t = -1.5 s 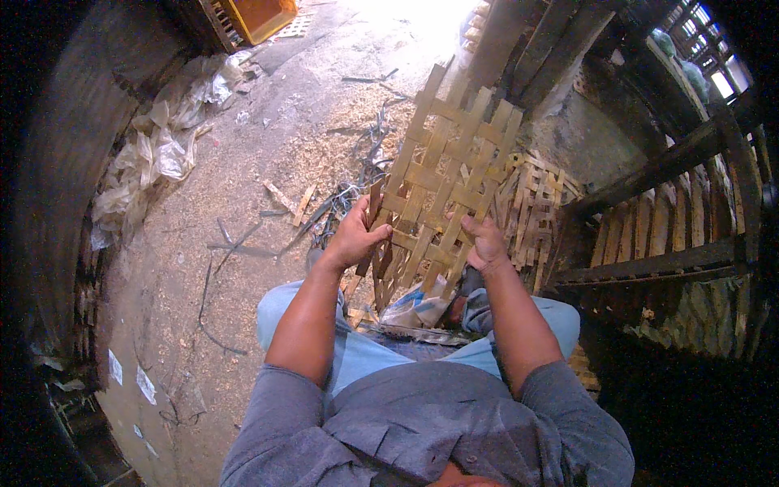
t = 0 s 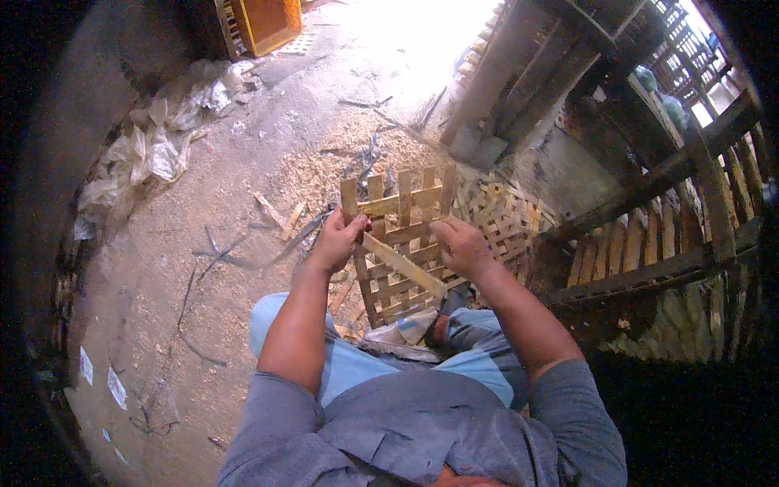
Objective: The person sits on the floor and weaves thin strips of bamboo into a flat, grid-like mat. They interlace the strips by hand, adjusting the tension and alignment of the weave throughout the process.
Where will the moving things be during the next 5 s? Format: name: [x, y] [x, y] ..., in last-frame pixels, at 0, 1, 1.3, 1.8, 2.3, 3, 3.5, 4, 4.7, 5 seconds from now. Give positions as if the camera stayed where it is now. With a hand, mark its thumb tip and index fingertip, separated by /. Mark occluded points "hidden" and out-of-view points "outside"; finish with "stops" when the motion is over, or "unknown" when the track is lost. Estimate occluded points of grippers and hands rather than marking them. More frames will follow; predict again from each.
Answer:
woven bamboo mat: [399, 250] [401, 273] [402, 278] [398, 286] [397, 289] [395, 290] stops
thin bamboo strip: [404, 265] [471, 199] [452, 208] [443, 225] [439, 225] [435, 233] stops
left hand: [364, 219]/[364, 211] [384, 218]/[386, 228] [381, 218]/[387, 228] [383, 225]/[394, 233] [383, 225]/[394, 236] [383, 214]/[387, 242] stops
right hand: [441, 240]/[434, 226] [471, 200]/[474, 197] [459, 215]/[456, 211] [453, 232]/[454, 231] [446, 228]/[447, 223] [442, 238]/[444, 239] stops

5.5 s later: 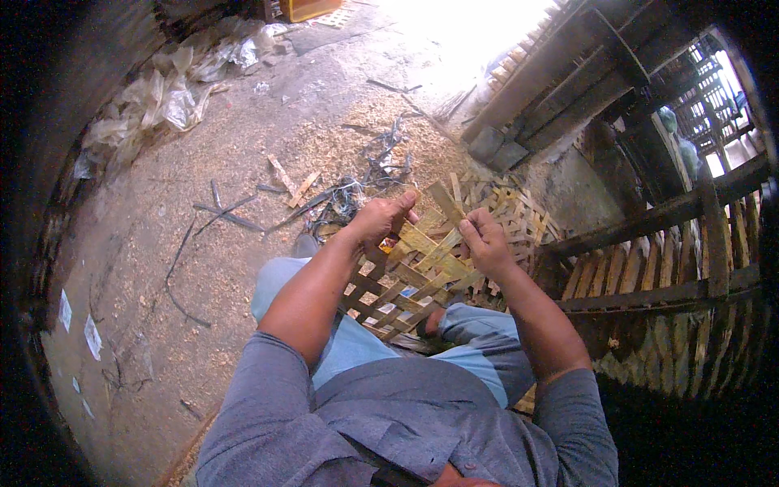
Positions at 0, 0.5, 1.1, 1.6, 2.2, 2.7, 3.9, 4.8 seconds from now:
woven bamboo mat: [408, 268] [405, 270] [421, 266] [415, 272] [428, 206] [644, 403] hidden hidden
thin bamboo strip: [458, 218] [450, 220] [439, 191] [429, 204] [406, 113] hidden hidden hidden
partly woven bamboo mat: [510, 229] [510, 229] [510, 229] [510, 229] [510, 229] [510, 229] [510, 229] [469, 250]
left hand: [412, 193]/[410, 221] [411, 196]/[409, 223] [389, 174]/[393, 200] [386, 180]/[387, 213] [329, 118]/[352, 129] [456, 149]/[463, 145] [345, 224]/[344, 217] [399, 227]/[388, 216]
right hand: [463, 225]/[466, 228] [455, 227]/[457, 230] [493, 205]/[483, 204] [481, 210]/[468, 222] [485, 271]/[492, 248] [601, 440]/[603, 438] [557, 279]/[557, 274] [468, 266]/[467, 270]

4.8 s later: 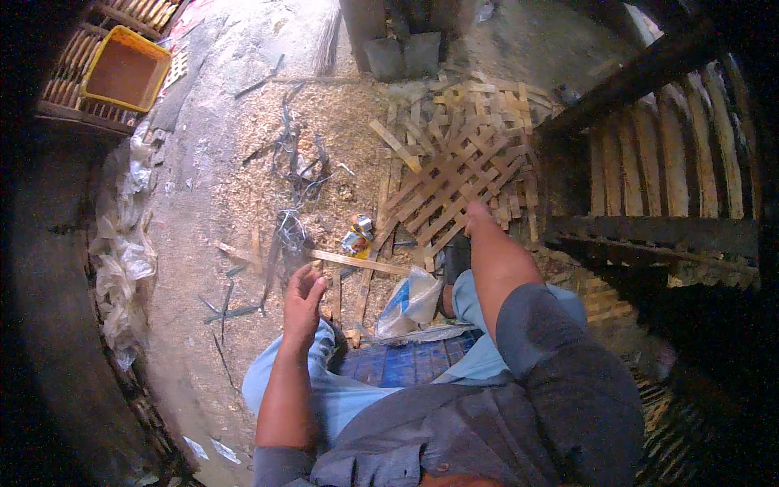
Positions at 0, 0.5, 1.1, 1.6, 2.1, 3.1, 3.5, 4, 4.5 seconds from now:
partly woven bamboo mat: [455, 183] [425, 171] [322, 262] [341, 283] [341, 282] [266, 260] [268, 257] [276, 258] [302, 265]
pale bamboo strip: [397, 147] [397, 147] [397, 147] [397, 147] [397, 147] [421, 172] [377, 233] [389, 242] [389, 242]
flat bamboo strip: hidden hidden hidden hidden hidden hidden hidden [388, 154] [387, 170]
left hand: [321, 279]/[310, 265] [319, 283]/[300, 265] [279, 277]/[279, 277] [284, 277]/[285, 279] [283, 275]/[284, 278] [245, 290]/[245, 287] [248, 289]/[249, 286] [257, 288]/[256, 282] [253, 287]/[266, 283]
right hand: [464, 204]/[466, 205] [448, 189]/[441, 183] [376, 208]/[375, 187] [356, 238]/[351, 201] [370, 231]/[366, 204] [418, 202]/[430, 189] [428, 206]/[429, 193] [412, 163]/[418, 158] [404, 177]/[404, 172]

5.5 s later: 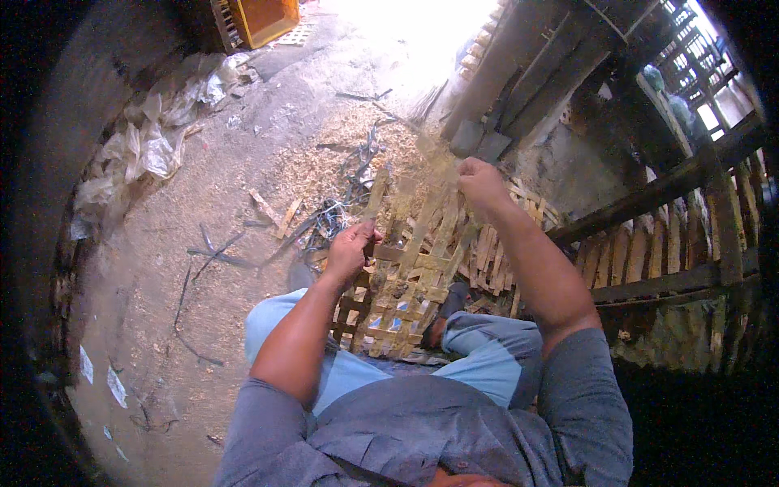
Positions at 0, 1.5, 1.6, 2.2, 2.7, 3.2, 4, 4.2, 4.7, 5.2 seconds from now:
partly woven bamboo mat: [402, 270] [423, 284] [423, 284] [420, 289] [422, 289] [427, 275] [417, 284] stops
flat bamboo strip: [448, 158] [443, 175] [443, 177] [438, 191] [429, 206] [430, 185] [413, 198] [409, 201] [409, 219] [411, 231]
left hand: [370, 220]/[378, 237] [381, 229]/[417, 231] [383, 229]/[418, 234] [380, 230]/[416, 236] [379, 227]/[410, 232] [372, 216]/[391, 223] [352, 198]/[358, 233] [351, 199]/[360, 231] [357, 210]/[371, 231] [368, 226]/[377, 240]
right hand: [461, 183]/[458, 176] [458, 208]/[464, 178] [460, 208]/[465, 182] [457, 213]/[451, 182] [454, 216]/[439, 195] [481, 191]/[490, 165] [453, 198]/[453, 178] [448, 187]/[445, 193] [453, 203]/[451, 210] [457, 213]/[452, 223]

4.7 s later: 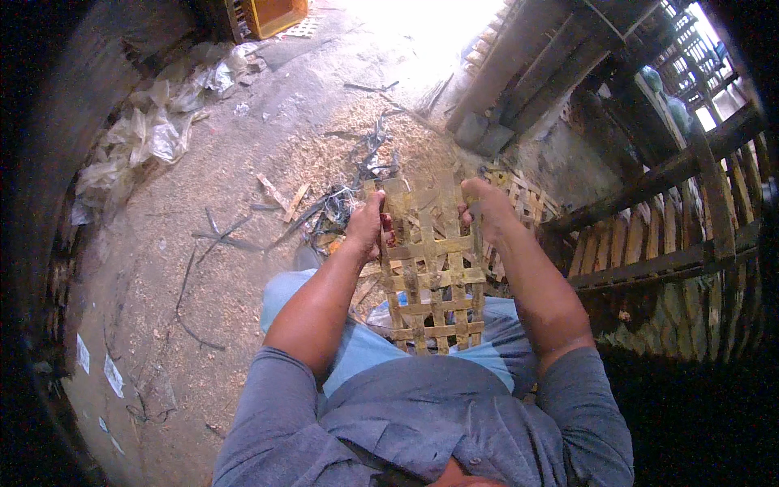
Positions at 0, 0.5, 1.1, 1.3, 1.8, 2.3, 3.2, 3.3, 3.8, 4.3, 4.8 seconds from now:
partly woven bamboo mat: [430, 262] [430, 263] [427, 265] [412, 241] [345, 185] [361, 192] [371, 199] [375, 194] [378, 211] stops
flat bamboo strip: [424, 197] [424, 209] [420, 214] [406, 189] [331, 151] [351, 162] [361, 172] [366, 169] [372, 174] [384, 183] [382, 189]
long narrow bamboo strip: hidden hidden hidden hidden [476, 208] [447, 211] [424, 182] stops
short bamboo strip: hidden hidden hidden hidden hidden hidden [478, 221] [483, 219] [489, 221] [441, 208] [441, 208]
left hand: [373, 188]/[385, 209] [382, 205]/[390, 218] [375, 212]/[378, 219] [354, 187]/[361, 195] [299, 177]/[285, 180] [319, 177]/[311, 183] [327, 180]/[325, 188] [334, 176]/[333, 184] [335, 181]/[338, 183] [348, 185]/[348, 189] [348, 191]/[348, 198]
right hand: [466, 181]/[463, 189] [468, 192]/[463, 202] [458, 196]/[455, 207] [482, 169]/[475, 177] [461, 252]/[469, 250] [442, 261]/[451, 249] [463, 233]/[467, 235] [471, 235]/[473, 236] [491, 230]/[492, 230] [480, 277]/[482, 275] [480, 262]/[498, 252]

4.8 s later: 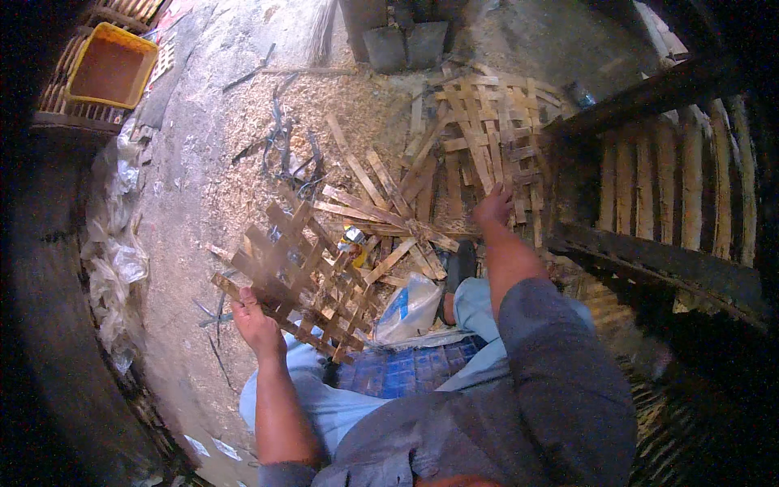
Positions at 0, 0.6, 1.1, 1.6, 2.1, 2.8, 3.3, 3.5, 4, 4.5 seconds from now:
partly woven bamboo mat: [301, 274] [302, 283] [306, 274] [322, 316] [351, 349] [351, 363] stops
flat bamboo strip: [285, 243] [286, 252] [288, 253] [294, 279] [343, 312] [356, 337] [369, 349] stops
small fan-shaped woven bamboo piece: [478, 128] [346, 149] stops
wide bamboo strip: hidden hidden [462, 174] [405, 91] [288, 271] [310, 280] [323, 290] [323, 270] [320, 266] [316, 270]
left hand: [246, 290]/[255, 288] [246, 296]/[255, 290] [246, 292]/[257, 287] [242, 302]/[258, 296] [271, 307]/[288, 302] [308, 328]/[309, 303] [322, 341]/[322, 316] [318, 351]/[320, 323] [309, 344]/[313, 330] [310, 337]/[315, 319]
right hand: [480, 207]/[500, 184] [426, 222]/[437, 202] [448, 200]/[455, 190] [424, 129]/[418, 103] [344, 295]/[326, 275] [358, 303]/[373, 287] [353, 315]/[345, 296] [350, 295]/[346, 275] [347, 290]/[344, 272] [340, 291]/[341, 275]

